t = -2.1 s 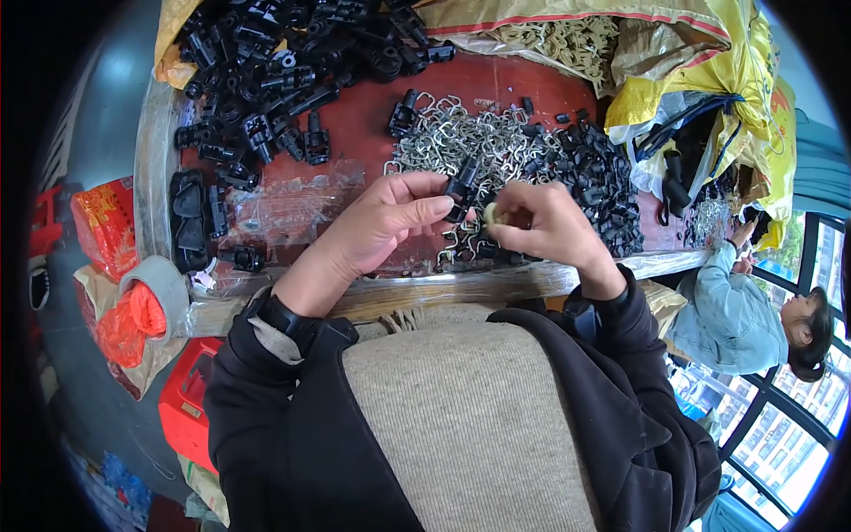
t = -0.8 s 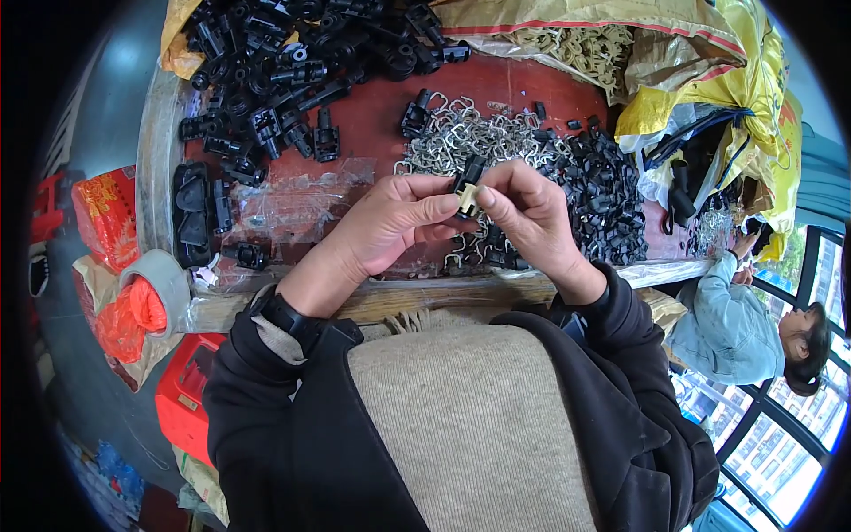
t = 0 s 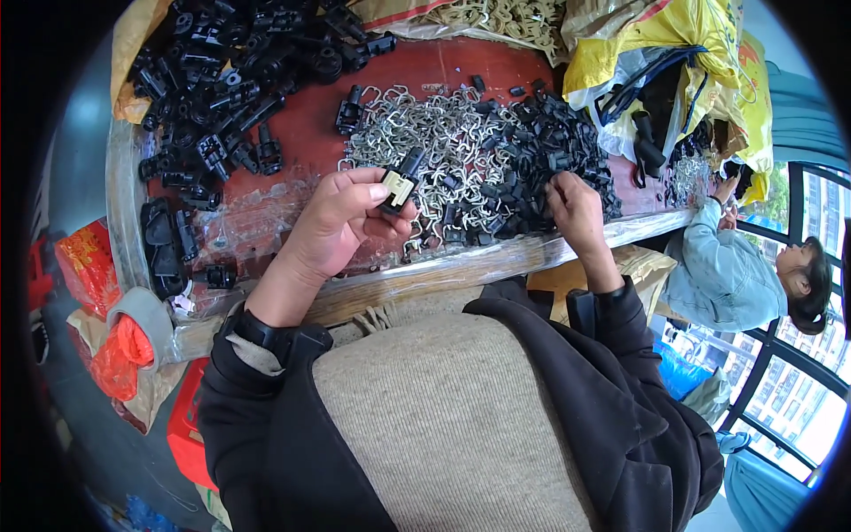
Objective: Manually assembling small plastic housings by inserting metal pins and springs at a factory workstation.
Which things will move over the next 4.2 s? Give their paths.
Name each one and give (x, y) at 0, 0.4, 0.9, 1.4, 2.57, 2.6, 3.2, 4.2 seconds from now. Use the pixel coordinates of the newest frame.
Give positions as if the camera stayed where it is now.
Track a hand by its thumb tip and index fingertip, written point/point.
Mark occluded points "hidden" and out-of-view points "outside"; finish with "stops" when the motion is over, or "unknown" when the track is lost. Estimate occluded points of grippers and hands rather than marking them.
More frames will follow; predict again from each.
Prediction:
black plastic housing: (402, 181) (406, 185) (421, 201) (404, 171) (406, 169) (407, 169) (405, 170) (413, 193)
beige plastic clip: (396, 189) (401, 194) (417, 209) (401, 177) (404, 180) (404, 179) (401, 179) (409, 187)
small black plastic cap: hidden (550, 202) (452, 203) (429, 183) (421, 173) (420, 174) (414, 181) (417, 193)
left hand: (381, 187)/(406, 192) (386, 191)/(412, 197) (400, 204)/(431, 195) (379, 178)/(413, 179) (392, 179)/(401, 167) (392, 179)/(400, 169) (394, 185)/(396, 169) (398, 194)/(408, 191)
right hand: (553, 187)/(562, 190) (554, 188)/(553, 192) (457, 193)/(448, 203) (441, 182)/(433, 177) (437, 166)/(429, 168) (435, 167)/(429, 169) (419, 193)/(431, 198) (420, 202)/(416, 172)

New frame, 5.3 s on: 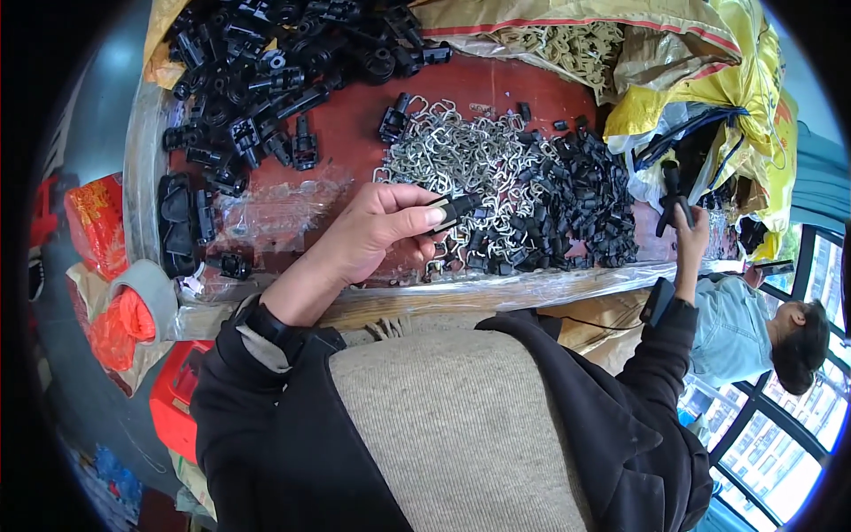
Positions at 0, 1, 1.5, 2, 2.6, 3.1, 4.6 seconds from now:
black plastic housing: (452, 211) (451, 212) (443, 222) (439, 222) (436, 225) hidden hidden
black tubular handle sleeve: (678, 206) (511, 216) (490, 225) (478, 231) (471, 233) (473, 249) (628, 274)
left hand: (440, 211)/(448, 218) (433, 209)/(443, 197) (437, 217)/(446, 208) (432, 213)/(441, 207) (434, 214)/(441, 212) (441, 222)/(447, 201) (359, 155)/(341, 121)
right hand: (679, 210)/(693, 204) (490, 240)/(503, 194) (476, 248)/(485, 202) (462, 244)/(465, 208) (453, 247)/(454, 207) (483, 310)/(425, 216) (633, 263)/(626, 245)

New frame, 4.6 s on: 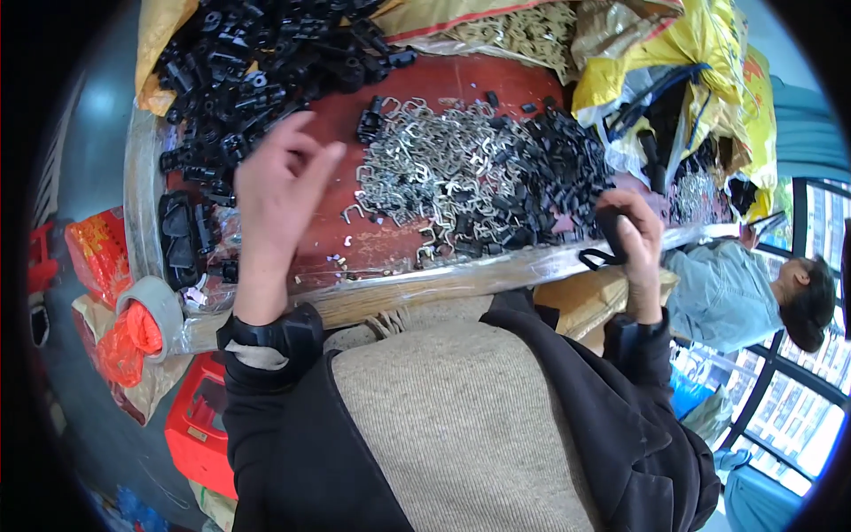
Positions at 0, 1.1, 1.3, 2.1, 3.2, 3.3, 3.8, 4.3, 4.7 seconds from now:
black plastic housing: hidden (347, 159) (329, 161) (342, 134) (393, 192) (392, 190) (379, 178) (394, 186) (418, 185)
bent metal wire clip: hidden hidden hidden hidden (426, 179) (425, 178) (414, 200) (426, 198) (418, 200)
left hand: (339, 154)/(320, 128) (330, 156)/(345, 144) (329, 154)/(355, 134) (347, 154)/(356, 141) (418, 203)/(415, 194) (417, 199)/(414, 194) (406, 187)/(406, 185) (392, 173)/(417, 172) (401, 183)/(425, 180)
right hand: (617, 222)/(608, 205) (499, 201)/(500, 194) (488, 198)/(488, 191) (440, 218)/(438, 208) (429, 188)/(416, 175) (427, 187)/(415, 176) (420, 200)/(424, 190) (431, 194)/(434, 187) (428, 200)/(429, 194)

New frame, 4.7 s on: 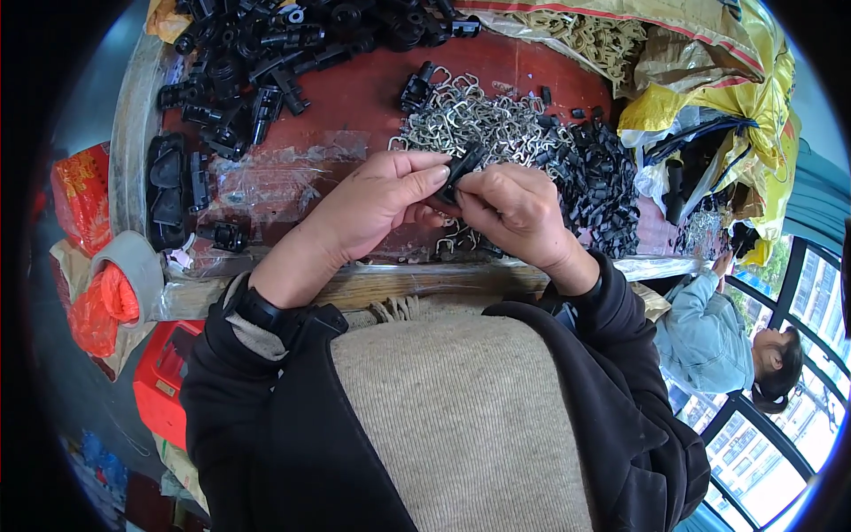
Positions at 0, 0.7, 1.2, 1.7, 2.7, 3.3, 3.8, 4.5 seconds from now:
black plastic housing: (459, 174) (460, 180) (460, 168) (463, 170) (460, 152) (461, 154) (457, 152) (463, 167)
bent metal wire clip: hidden hidden (511, 160) (515, 171) (471, 179) (475, 167) (493, 166) (467, 180)
left hand: (442, 168)/(465, 170) (448, 179)/(465, 176) (440, 167)/(459, 164) (440, 167)/(457, 164) (432, 158)/(454, 142) (435, 161)/(456, 142) (435, 156)/(456, 150) (441, 165)/(461, 169)
right hand: (464, 192)/(469, 187) (471, 200)/(477, 191) (518, 163)/(522, 156) (526, 167)/(518, 170) (475, 177)/(467, 198) (482, 169)/(473, 179) (499, 167)/(495, 170) (477, 179)/(484, 175)

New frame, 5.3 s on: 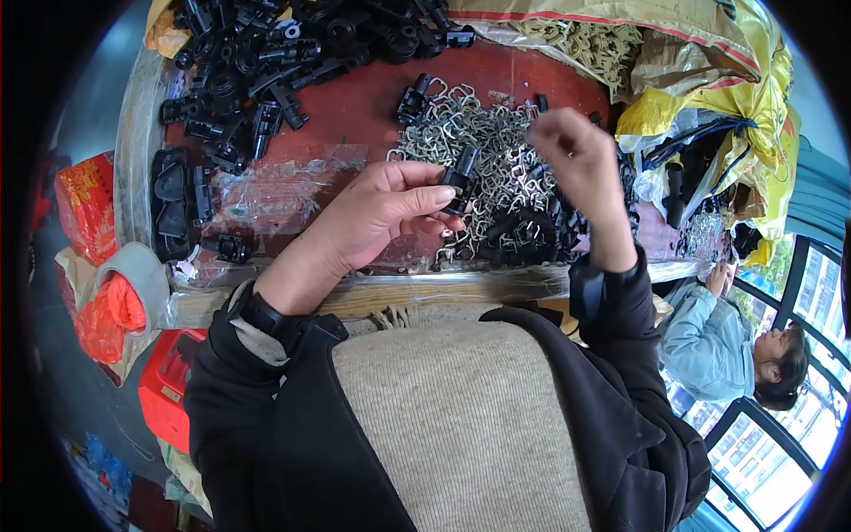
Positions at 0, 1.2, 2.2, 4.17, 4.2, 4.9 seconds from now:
black plastic housing: (459, 181) (459, 176) (459, 174) (455, 208) (456, 208) (462, 195)
right hand: (529, 145)/(535, 137) (583, 81)/(586, 66) (593, 64)/(599, 61) (474, 212)/(459, 180) (472, 213)/(458, 182) (584, 129)/(581, 115)

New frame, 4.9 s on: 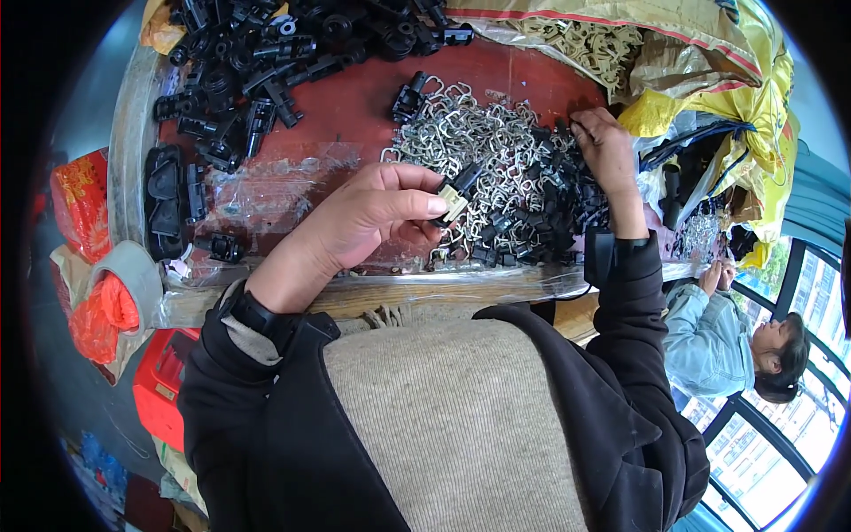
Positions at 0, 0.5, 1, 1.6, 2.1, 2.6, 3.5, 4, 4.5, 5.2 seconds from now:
black plastic housing: (455, 194) (451, 168) (446, 185) (451, 184) (454, 191) (457, 198) (413, 173) (400, 208) (394, 241) (393, 231)
beige plastic clip: (451, 203) (450, 180) (441, 177) (435, 178) (439, 190) (446, 206) (403, 187) (392, 222) (387, 253) (386, 242)
small black plastic cap: hidden (483, 161) (450, 186) (443, 187) (446, 194) (453, 201) (405, 184) (393, 220) (388, 251) (387, 240)
left hand: (438, 200)/(448, 196) (439, 179)/(450, 175) (440, 182)/(453, 192) (445, 190)/(448, 204) (447, 197)/(448, 187) (448, 207)/(450, 197) (398, 176)/(407, 162) (383, 217)/(394, 199) (379, 247)/(388, 229) (380, 232)/(388, 218)
right hand: (579, 128)/(576, 114) (494, 167)/(486, 141) (449, 204)/(452, 167) (617, 116)/(620, 107) (601, 141)/(608, 119) (595, 144)/(602, 114) (600, 191)/(611, 162) (595, 155)/(612, 133) (602, 158)/(598, 132) (582, 155)/(592, 115)

